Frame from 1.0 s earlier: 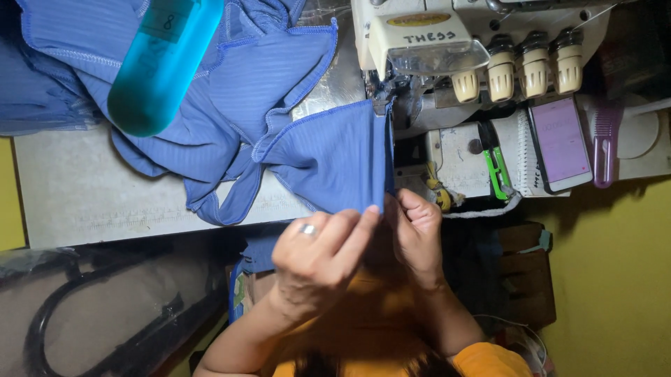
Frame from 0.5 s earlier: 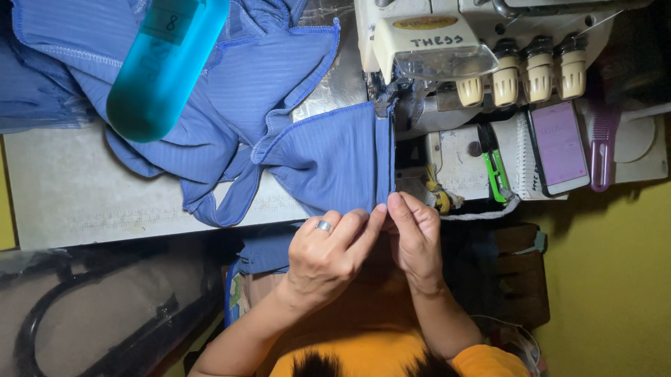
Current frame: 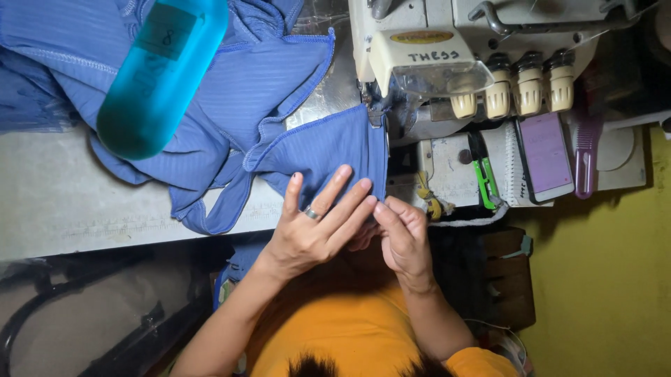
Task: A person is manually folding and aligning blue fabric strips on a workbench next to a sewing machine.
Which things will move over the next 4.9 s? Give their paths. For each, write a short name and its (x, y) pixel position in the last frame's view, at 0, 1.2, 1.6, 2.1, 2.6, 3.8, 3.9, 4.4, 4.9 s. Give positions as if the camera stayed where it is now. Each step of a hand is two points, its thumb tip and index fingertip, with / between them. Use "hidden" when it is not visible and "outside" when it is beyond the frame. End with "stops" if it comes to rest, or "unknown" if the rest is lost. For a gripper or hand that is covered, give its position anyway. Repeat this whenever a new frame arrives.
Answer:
blue ribbed garment with fabric strip: (294, 147) (264, 112) (251, 113) (268, 114) (272, 106) (287, 121) (289, 122) (283, 114) (272, 66)
left hand: (360, 219)/(379, 199) (367, 128)/(354, 71) (346, 145)/(340, 123) (366, 179)/(378, 122) (365, 178)/(391, 130) (353, 196)/(380, 180) (354, 195)/(381, 179) (358, 199)/(384, 188) (321, 141)/(358, 129)
right hand: (377, 209)/(362, 221) (350, 193)/(364, 212) (366, 189)/(364, 163) (403, 207)/(404, 201) (402, 207)/(414, 224) (381, 210)/(390, 201) (386, 220)/(396, 218) (400, 244)/(415, 250) (378, 219)/(375, 217)

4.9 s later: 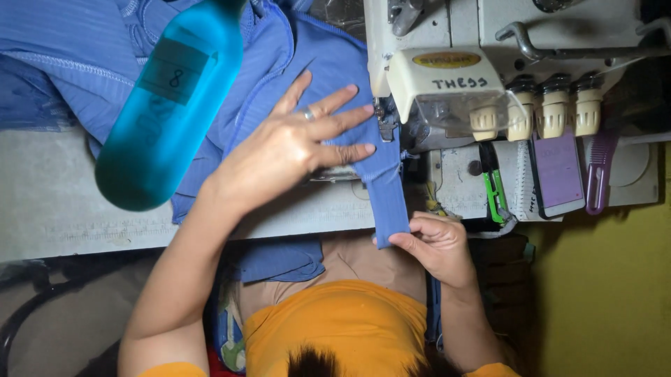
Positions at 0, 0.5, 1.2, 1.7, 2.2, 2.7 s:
blue ribbed garment with fabric strip: (283, 79) (286, 130) (285, 98) (293, 84) (278, 25) (281, 80)
left hand: (332, 157)/(371, 148) (339, 78)/(361, 81) (343, 239)/(350, 226) (385, 195)/(373, 145) (371, 120)/(354, 64) (365, 209)/(379, 193)
right hand: (388, 238)/(384, 236) (381, 219)/(376, 220) (365, 292)/(377, 301) (372, 271)/(386, 284) (384, 215)/(393, 214) (379, 233)/(388, 207)

